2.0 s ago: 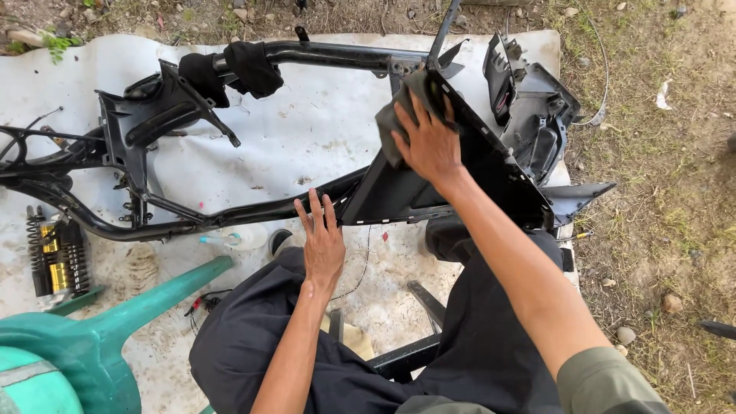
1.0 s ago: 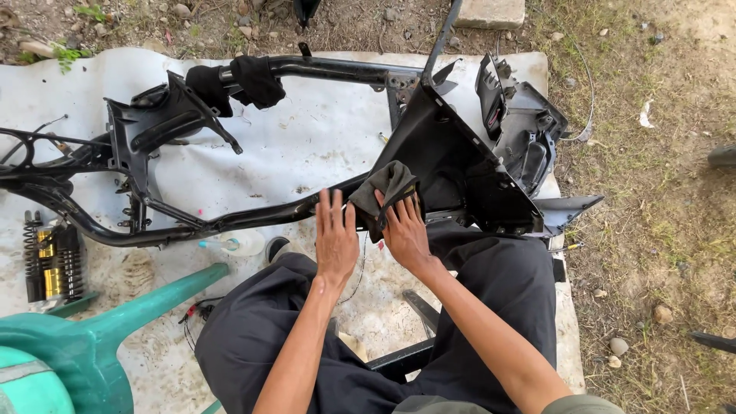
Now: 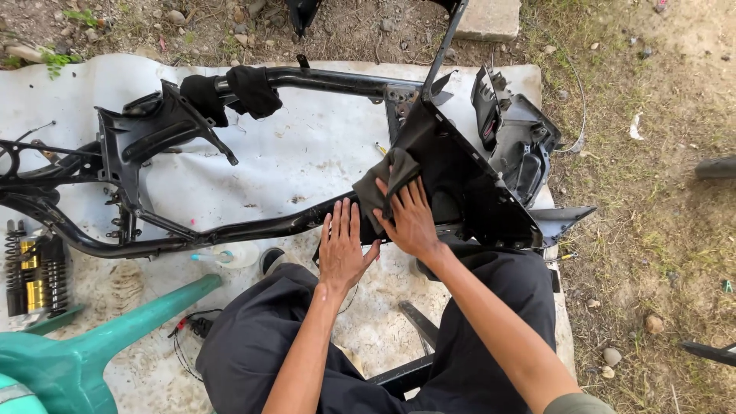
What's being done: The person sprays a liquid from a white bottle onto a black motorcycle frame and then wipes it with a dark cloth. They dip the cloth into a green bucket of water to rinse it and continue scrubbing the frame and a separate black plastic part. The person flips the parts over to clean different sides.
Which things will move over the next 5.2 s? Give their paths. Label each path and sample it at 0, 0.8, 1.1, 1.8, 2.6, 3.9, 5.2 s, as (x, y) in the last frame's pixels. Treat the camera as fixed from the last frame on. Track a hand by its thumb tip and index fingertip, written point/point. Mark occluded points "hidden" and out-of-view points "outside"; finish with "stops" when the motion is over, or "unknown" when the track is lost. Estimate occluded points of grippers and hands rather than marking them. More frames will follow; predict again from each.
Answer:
dark grey cloth: (388, 182) (421, 98) (459, 137) (416, 104) (434, 70) (435, 59) (436, 136)
large black plastic fairing panel: (439, 179) (430, 190) (430, 189) (435, 184) (445, 207) (445, 200) (434, 225)
left hand: (378, 240)/(352, 203) (400, 222)/(386, 190) (400, 222)/(385, 188) (401, 219)/(386, 186) (420, 192)/(397, 159) (420, 190)/(397, 158) (417, 198)/(396, 161)
right hand: (376, 211)/(380, 176) (435, 136)/(410, 107) (468, 178)/(447, 151) (420, 133)/(405, 105) (436, 56)/(438, 42) (447, 46)/(451, 37) (439, 181)/(427, 149)

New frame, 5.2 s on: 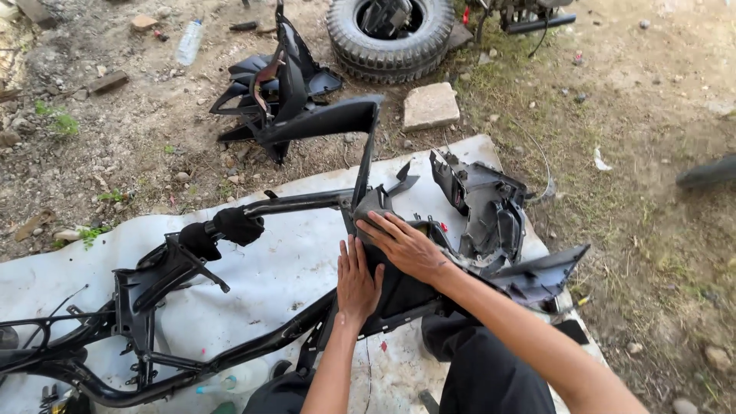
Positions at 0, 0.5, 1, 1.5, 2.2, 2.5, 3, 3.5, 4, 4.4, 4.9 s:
dark grey cloth: (373, 213) (405, 236) (395, 254) (394, 275) (398, 268) (423, 272) (404, 282) (394, 299) (396, 286) (397, 289) (431, 289)
large black plastic fairing panel: (403, 285) (421, 284) (425, 272) (425, 272) (431, 275) (404, 266) (414, 264) (414, 267) (412, 264) stops
left hand: (381, 265)/(355, 239) (380, 274)/(357, 247) (379, 301)/(355, 272) (377, 300)/(350, 273) (396, 325)/(358, 276) (388, 325)/(361, 273) (378, 327)/(357, 271) stops
right hand: (386, 247)/(368, 224) (413, 274)/(396, 251) (386, 279)/(375, 253) (390, 302)/(385, 275) (385, 285)/(383, 258) (410, 287)/(416, 264) (407, 304)/(405, 284) (387, 332)/(379, 308) (386, 313)/(385, 287) (388, 310)/(389, 284) (420, 299)/(429, 279)

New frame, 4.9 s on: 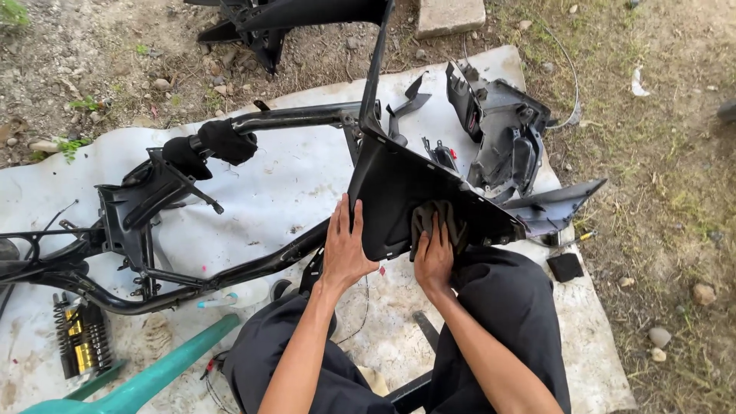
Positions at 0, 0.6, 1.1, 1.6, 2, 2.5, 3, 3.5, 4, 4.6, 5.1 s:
dark grey cloth: (437, 224) (395, 243) (412, 214) (434, 229) (397, 248) (426, 216) (419, 199) (390, 217) (390, 199) (385, 191) (405, 239)
left hand: (376, 259)/(358, 200) (384, 252)/(357, 199) (372, 260)/(357, 200) (375, 261)/(356, 198) (379, 249)/(356, 199) (377, 255)/(355, 199) (381, 258)/(356, 198) (377, 254)/(355, 200) (372, 252)/(352, 201) (377, 251)/(344, 203) (373, 250)/(344, 201)
right hand: (424, 233)/(436, 213) (385, 271)/(380, 254) (406, 229)/(406, 205) (423, 241)/(435, 222) (387, 271)/(384, 250) (410, 225)/(422, 201) (400, 216)/(408, 192) (372, 245)/(375, 216) (377, 218)/(380, 191) (369, 217)/(366, 192) (410, 262)/(390, 239)

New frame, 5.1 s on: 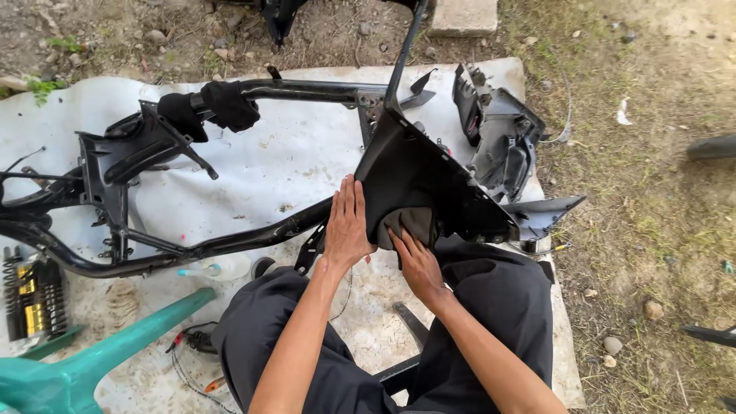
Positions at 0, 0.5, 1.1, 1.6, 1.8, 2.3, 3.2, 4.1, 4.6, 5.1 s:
dark grey cloth: (407, 229) (472, 248) (415, 260) (412, 220) (376, 185) (355, 204) (392, 189) (394, 141) (368, 189) (434, 173)
large black plastic fairing panel: (425, 186) (425, 183) (421, 183) (417, 176) (418, 174) (419, 173) (418, 166) (428, 180) (426, 175) (416, 174)
left hand: (375, 236)/(356, 181) (384, 247)/(359, 185) (343, 253)/(327, 217) (335, 252)/(308, 224) (327, 248)/(310, 220) (320, 241)/(312, 213) (315, 243)/(311, 210) stops
right hand: (407, 253)/(393, 227) (492, 246)/(485, 232) (439, 241)/(430, 242) (417, 225)/(422, 214) (364, 210)/(359, 189) (342, 240)/(336, 217) (378, 217)/(378, 190) (375, 173)/(371, 147) (368, 220)/(358, 195) (416, 189)/(431, 168)

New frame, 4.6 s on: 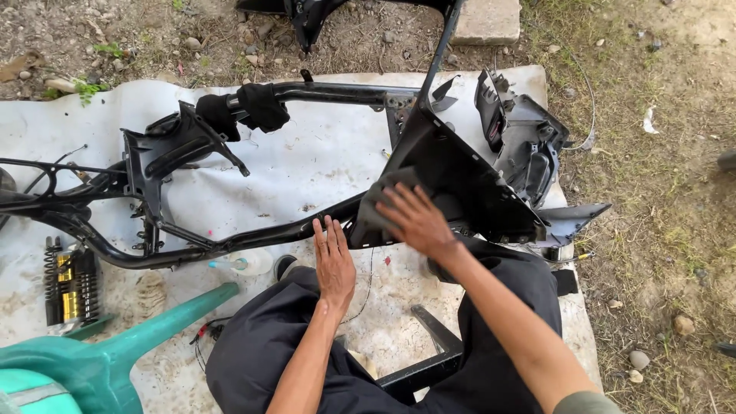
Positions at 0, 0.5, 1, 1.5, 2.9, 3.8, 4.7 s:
dark grey cloth: (389, 198) (454, 184) (393, 218) (469, 222) (510, 201) (605, 122) outside
large black plastic fairing panel: (446, 186) (436, 185) (442, 188) (449, 187) (471, 131) (473, 136) (530, 98)
left hand: (333, 256)/(335, 220) (335, 254)/(333, 221) (334, 256)/(335, 222) (360, 241)/(362, 213) (434, 254)/(404, 208) (415, 241)/(368, 192) (420, 253)/(372, 219)
right hand: (388, 229)/(379, 203) (436, 200)/(452, 179) (413, 242)/(381, 228) (475, 228)/(477, 214) (503, 177)/(506, 172) (568, 139)/(580, 135) outside

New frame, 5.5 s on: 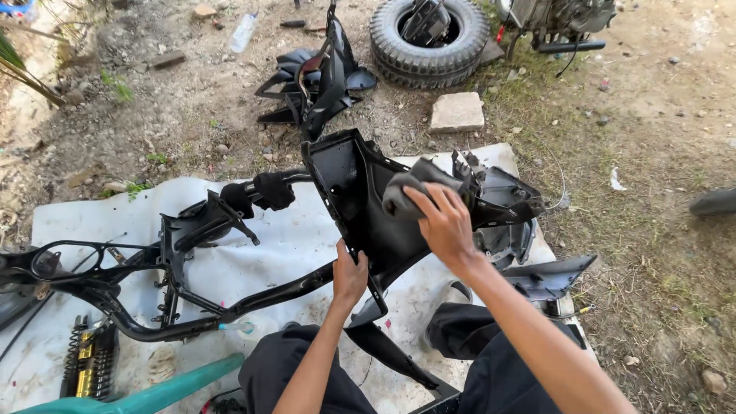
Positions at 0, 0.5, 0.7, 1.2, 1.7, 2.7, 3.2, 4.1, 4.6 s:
dark grey cloth: (409, 193) (388, 234) (383, 234) (379, 224) (357, 158) (370, 200) (361, 157) (362, 176) (357, 182)
large black plastic fairing panel: (391, 224) (404, 209) (399, 203) (392, 198) (406, 211) stops
right hand: (424, 217)/(406, 189) (395, 254)/(379, 233) (384, 262)/(373, 232) (381, 241)/(369, 222) (359, 180)/(356, 152) (370, 226)/(361, 208) (360, 183)/(355, 153) (360, 198)/(351, 174) (359, 209)/(345, 187)

